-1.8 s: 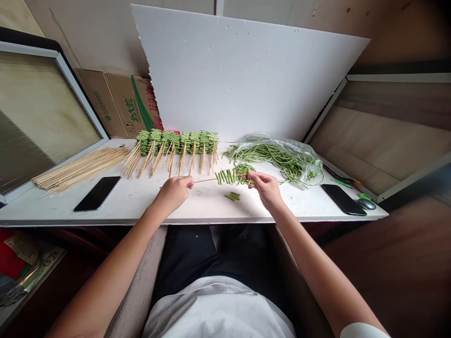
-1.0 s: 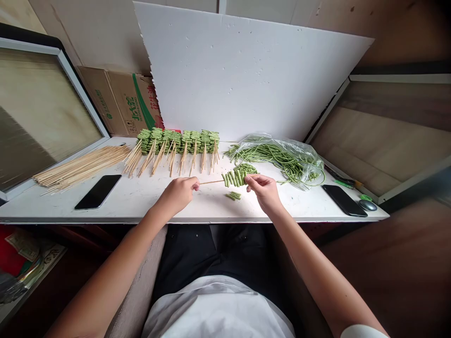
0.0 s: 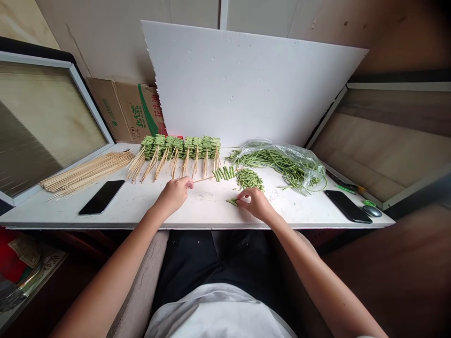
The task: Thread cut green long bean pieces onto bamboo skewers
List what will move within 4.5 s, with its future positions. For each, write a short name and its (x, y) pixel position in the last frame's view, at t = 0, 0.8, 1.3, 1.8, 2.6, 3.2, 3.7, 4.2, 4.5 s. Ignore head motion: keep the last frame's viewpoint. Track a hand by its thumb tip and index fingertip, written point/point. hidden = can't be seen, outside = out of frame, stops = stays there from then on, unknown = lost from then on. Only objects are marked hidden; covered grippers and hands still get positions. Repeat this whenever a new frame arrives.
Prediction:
bamboo skewer with bean pieces: (212, 177) (219, 179) (220, 181) (219, 181) (219, 183) (219, 184) (220, 182) (215, 186) (215, 186)
cut green bean piece: (238, 200) (259, 174) (257, 175) (256, 176) (253, 181) (249, 183) (245, 182) hidden hidden
right hand: (235, 200)/(237, 200) (261, 175)/(257, 173) (259, 175)/(255, 174) (257, 176)/(254, 176) (255, 179)/(253, 179) (252, 181)/(250, 181) (248, 184)/(247, 179) (236, 200)/(234, 198) (237, 199)/(235, 199)

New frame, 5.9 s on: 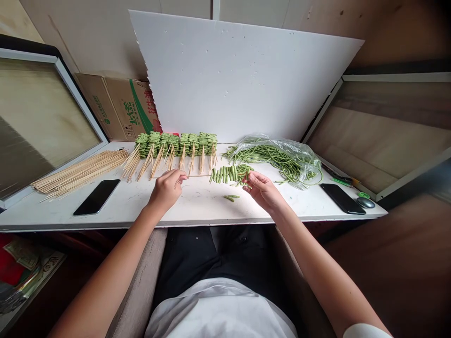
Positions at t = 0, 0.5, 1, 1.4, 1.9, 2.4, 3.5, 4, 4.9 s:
cut green bean piece: (234, 196) (234, 196) (234, 196) (234, 196) (234, 196) (234, 196) (252, 170) (251, 171) (249, 174)
right hand: (250, 175)/(250, 178) (249, 176)/(248, 178) (248, 176)/(247, 178) (246, 175)/(246, 175) (244, 177)/(244, 177) (258, 169)/(245, 169) (254, 172)/(250, 170) (253, 172)/(249, 170) (252, 173)/(247, 172)

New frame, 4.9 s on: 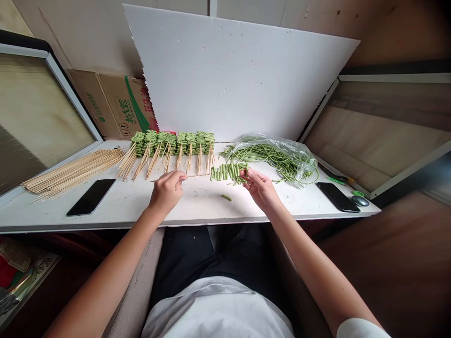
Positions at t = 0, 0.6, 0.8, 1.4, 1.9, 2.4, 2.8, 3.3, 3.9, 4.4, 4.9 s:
bamboo skewer with bean pieces: (209, 174) (209, 175) (210, 176) (212, 177) (212, 179) (213, 182) (214, 184) (213, 179) (213, 180) (194, 188) (186, 192)
cut green bean piece: (246, 173) (244, 174) (244, 175) (244, 176) (245, 177) (244, 174) (244, 175) (243, 173) (239, 177) (216, 186) hidden
left hand: (175, 182)/(186, 180) (175, 182)/(186, 181) (175, 183)/(185, 183) (177, 186)/(188, 185) (181, 185)/(190, 186) (183, 191)/(191, 192) (185, 193)/(192, 195) (185, 191)/(192, 192) (184, 187)/(192, 187) (170, 191)/(174, 195) (180, 194)/(184, 187)
right hand: (249, 172)/(244, 171) (247, 172)/(244, 172) (246, 173)/(244, 173) (245, 174)/(245, 175) (245, 175)/(245, 175) (245, 176)/(244, 175) (244, 178)/(244, 178) (242, 177)/(243, 174) (238, 179)/(241, 182) (242, 176)/(242, 173) (209, 198)/(200, 188)

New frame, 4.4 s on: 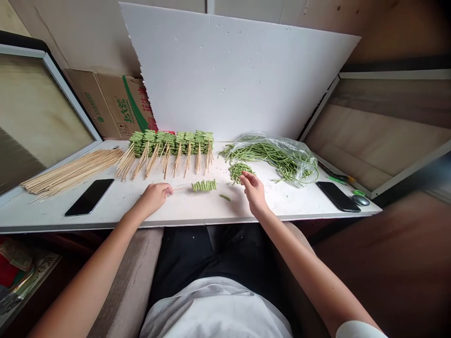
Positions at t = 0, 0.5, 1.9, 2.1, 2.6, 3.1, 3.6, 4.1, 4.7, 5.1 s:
bamboo skewer with bean pieces: (192, 187) (184, 191) (184, 192) (183, 192) (183, 192) (183, 192) (184, 192) (181, 191) (182, 180) (124, 143)
left hand: (168, 190)/(173, 194) (178, 193)/(182, 186) (195, 207)/(194, 191) (201, 208)/(200, 187) (204, 208)/(203, 189) (203, 208)/(203, 188) (204, 208)/(204, 188) (152, 198)/(154, 195) (132, 190)/(140, 192) (98, 174)/(103, 170)
right hand: (240, 175)/(240, 172) (207, 197)/(199, 188) (205, 194)/(199, 175) (213, 193)/(201, 174) (210, 197)/(201, 177) (215, 192)/(206, 190) (211, 191)/(206, 186) (222, 189)/(218, 183) (241, 201)/(235, 197) (242, 200)/(237, 197)

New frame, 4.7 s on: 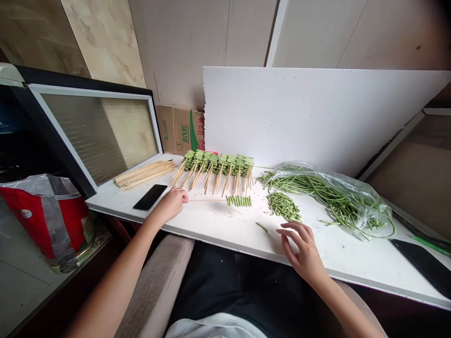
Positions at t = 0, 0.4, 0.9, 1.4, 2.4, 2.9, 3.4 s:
bamboo skewer with bean pieces: (223, 200) (184, 161) (182, 161) (184, 161) (185, 162) hidden hidden
left hand: (181, 200)/(187, 203) (162, 181)/(165, 180) (170, 172)/(169, 171) (175, 175)/(175, 172) (175, 171)/(174, 173) unknown

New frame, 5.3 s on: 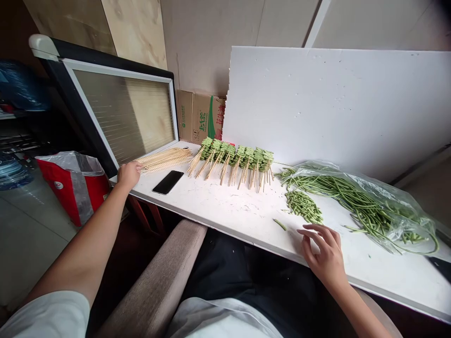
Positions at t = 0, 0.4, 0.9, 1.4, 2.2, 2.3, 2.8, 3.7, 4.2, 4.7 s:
bare bamboo skewer: hidden (151, 161) (159, 146) (253, 156) (275, 196) (276, 200) (275, 203) stops
cut green bean piece: (280, 224) (280, 224) (278, 224) (316, 208) (362, 206) (361, 205) (349, 211) (347, 213) stops
left hand: (140, 171)/(142, 167) (136, 175)/(139, 171) (140, 166)/(143, 163) (229, 183)/(232, 182) (252, 200)/(241, 207) (253, 201)/(241, 208) (251, 201)/(238, 208) stops
right hand: (305, 237)/(299, 232) (305, 237)/(299, 232) (286, 228)/(284, 223) (321, 209)/(315, 209) (375, 213)/(364, 209) (376, 213)/(364, 209) (365, 214)/(350, 208) (362, 213)/(348, 209) stops

